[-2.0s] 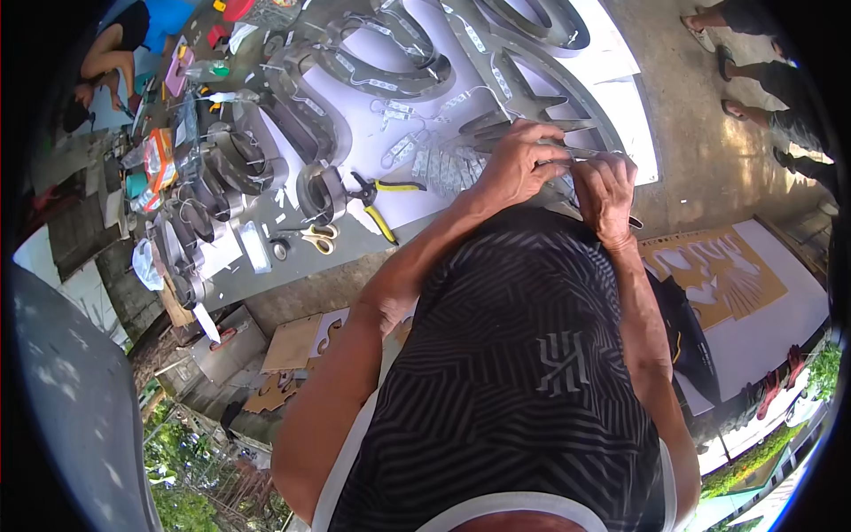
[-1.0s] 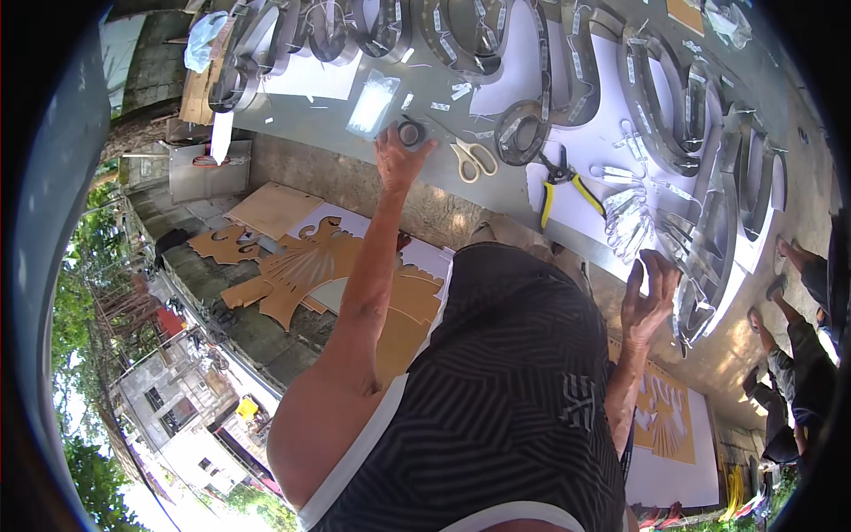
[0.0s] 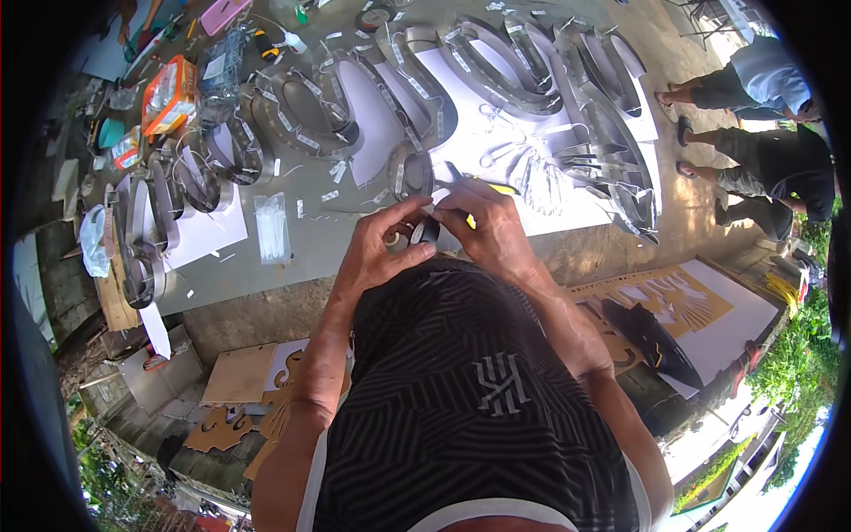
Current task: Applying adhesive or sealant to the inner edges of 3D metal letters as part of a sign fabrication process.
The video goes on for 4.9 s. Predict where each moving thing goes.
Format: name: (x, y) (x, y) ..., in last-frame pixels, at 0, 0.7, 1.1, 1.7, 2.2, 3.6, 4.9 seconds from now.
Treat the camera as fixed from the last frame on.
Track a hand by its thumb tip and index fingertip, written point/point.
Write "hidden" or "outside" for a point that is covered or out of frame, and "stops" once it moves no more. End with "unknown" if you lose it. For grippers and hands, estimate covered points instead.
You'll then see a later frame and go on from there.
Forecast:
black electrical tape roll: (424, 233) (428, 238) (402, 270) (376, 305) (353, 285) (401, 221) (346, 219)
cream-handled scissors: (376, 223) (376, 223) (376, 223) (375, 221) (383, 236) (496, 228) (414, 238)
short piece of black tape: hidden hidden hidden hidden hidden (437, 166) (319, 178)
left hand: (433, 247)/(431, 209) (438, 251)/(433, 222) (410, 280)/(396, 230) (385, 315)/(375, 264) (348, 282)/(332, 227) (408, 243)/(436, 132) (356, 229)/(327, 177)
right hand: (443, 215)/(444, 206) (447, 184)/(451, 182) (400, 206)/(403, 202) (404, 237)/(396, 225) (406, 245)/(404, 240) (513, 259)/(499, 238) (425, 241)/(430, 234)

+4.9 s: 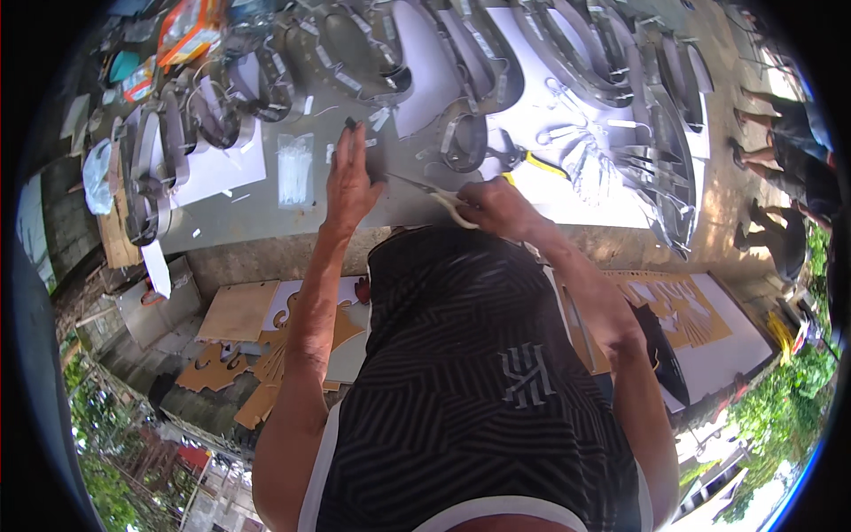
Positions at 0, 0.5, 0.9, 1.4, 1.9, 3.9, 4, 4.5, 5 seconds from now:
cream-handled scissors: (445, 201) (432, 185) stops
short piece of black tape: (351, 124) (415, 147) (581, 171) (664, 214) (664, 219) (643, 214) (644, 214) (644, 212) (658, 209)
white LED module wire: hidden hidden hidden (673, 207) (659, 206) (649, 212) (649, 212) (649, 212) (664, 209)
left hand: (385, 183)/(361, 124) (420, 198)/(402, 132) (562, 224)/(581, 147) (642, 196)/(646, 184) (656, 202)/(656, 192) (639, 208)/(641, 205) (638, 207)/(641, 204) (642, 212)/(642, 205) (656, 211)/(658, 202)
right hand: (461, 209)/(466, 202) (464, 196)/(467, 168) (577, 198)/(589, 174) (667, 222)/(669, 221) (669, 226)/(663, 220) (649, 222)/(643, 215) (650, 222)/(643, 215) (649, 218)/(643, 215) (661, 215)/(658, 211)

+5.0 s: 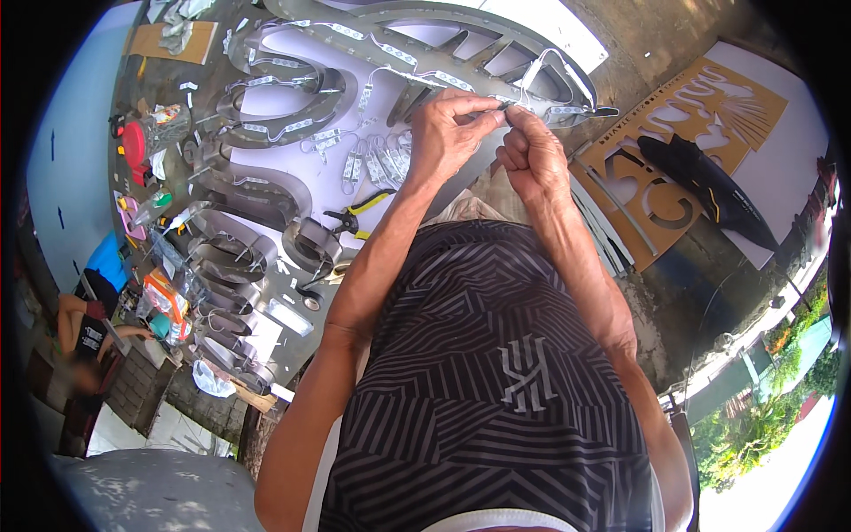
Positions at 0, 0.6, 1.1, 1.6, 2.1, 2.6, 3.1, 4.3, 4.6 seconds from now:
short piece of black tape: (505, 109) (497, 115) (484, 117) (496, 106) (486, 119) (486, 114) (489, 119) (502, 119) (506, 125)
white LED module wire: (505, 108) (494, 105) (486, 107) (489, 99) (485, 106) (481, 104) (491, 110) (496, 107) (503, 113)
left hand: (501, 118)/(497, 102) (484, 110)/(480, 105) (474, 107)/(469, 103) (483, 104)/(481, 102) (481, 110)/(478, 105) (480, 110)/(478, 101) (481, 109)/(482, 102) (494, 110)/(493, 114) (499, 115)/(500, 117)
right hand: (515, 111)/(510, 109) (508, 128)/(500, 135) (493, 115)/(475, 82) (503, 120)/(485, 87) (492, 110)/(482, 102) (496, 106)/(491, 99) (490, 94)/(494, 101) (509, 101)/(494, 92) (518, 107)/(496, 95)

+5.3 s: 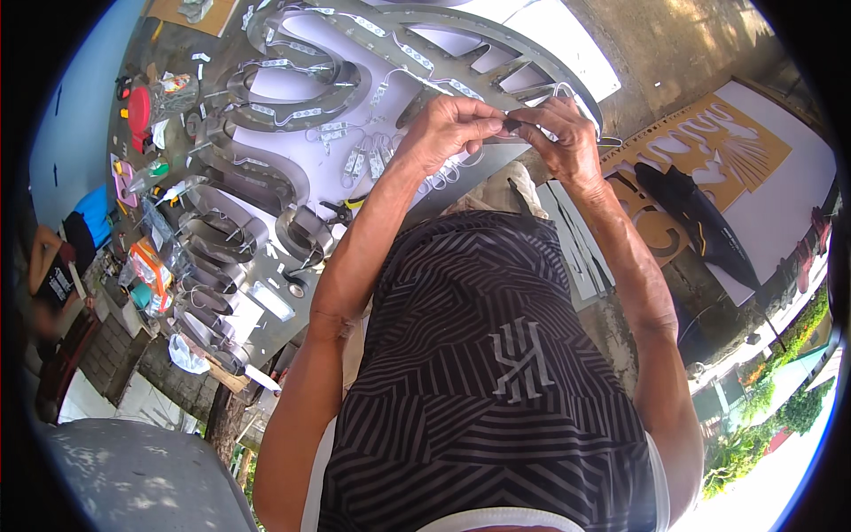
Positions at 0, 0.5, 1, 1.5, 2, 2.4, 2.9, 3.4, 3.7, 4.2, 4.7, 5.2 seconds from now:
white LED module wire: (507, 122) (506, 122) (510, 123) (506, 127) (504, 128) (516, 133) (512, 132) (515, 133) (518, 135) (521, 135) (521, 133) (515, 131)
left hand: (499, 126)/(504, 122) (500, 130)/(503, 124) (506, 131)/(505, 125) (500, 124)/(500, 125) (498, 130)/(500, 122) (510, 132)/(511, 122) (506, 128)/(509, 127) (506, 137)/(509, 131) (506, 137)/(513, 129) (517, 143)/(518, 132) (517, 131)/(516, 128) (509, 134)/(507, 129)
right hand: (518, 131)/(515, 116) (513, 125)/(516, 122) (513, 127)/(524, 125) (516, 138)/(520, 122) (519, 139)/(516, 127) (525, 136)/(528, 130) (527, 139)/(518, 118) (540, 144)/(526, 123) (531, 142)/(526, 126) (529, 142)/(531, 137) (527, 142)/(535, 127) (536, 150)/(526, 130)

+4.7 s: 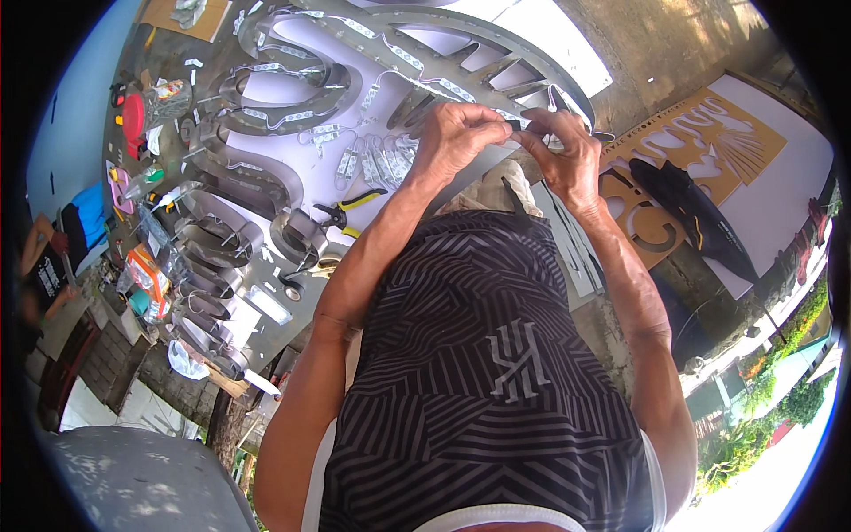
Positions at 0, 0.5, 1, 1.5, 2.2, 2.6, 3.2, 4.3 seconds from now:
right hand: (520, 138)/(528, 124) (529, 146)/(518, 127) (521, 137)/(519, 127) (519, 142)/(513, 124) (520, 147)/(510, 128) (513, 137)/(515, 131) (521, 141)/(526, 129) (517, 140)/(521, 124)

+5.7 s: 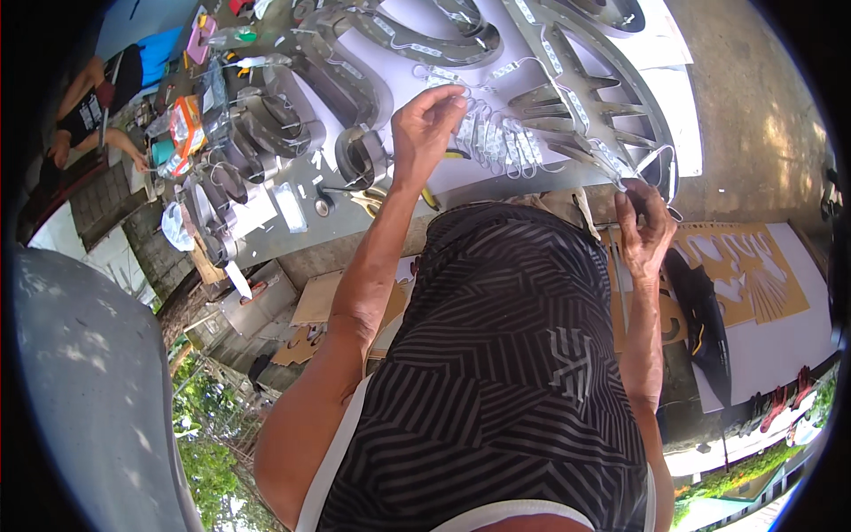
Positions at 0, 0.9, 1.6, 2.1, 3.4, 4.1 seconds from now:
black electrical tape roll: (323, 206) (337, 198) (338, 222) (347, 214) (345, 235) (304, 261)
left hand: (463, 104)/(462, 95) (351, 203)/(326, 188) (358, 235)/(356, 191) (357, 226)/(368, 191) (347, 251)/(352, 200) (306, 253)/(291, 198)
right hand: (621, 194)/(626, 185) (462, 207)/(464, 203) (355, 189)/(365, 178) (361, 190)/(365, 184) (358, 188)/(369, 183) (398, 204)/(394, 197)

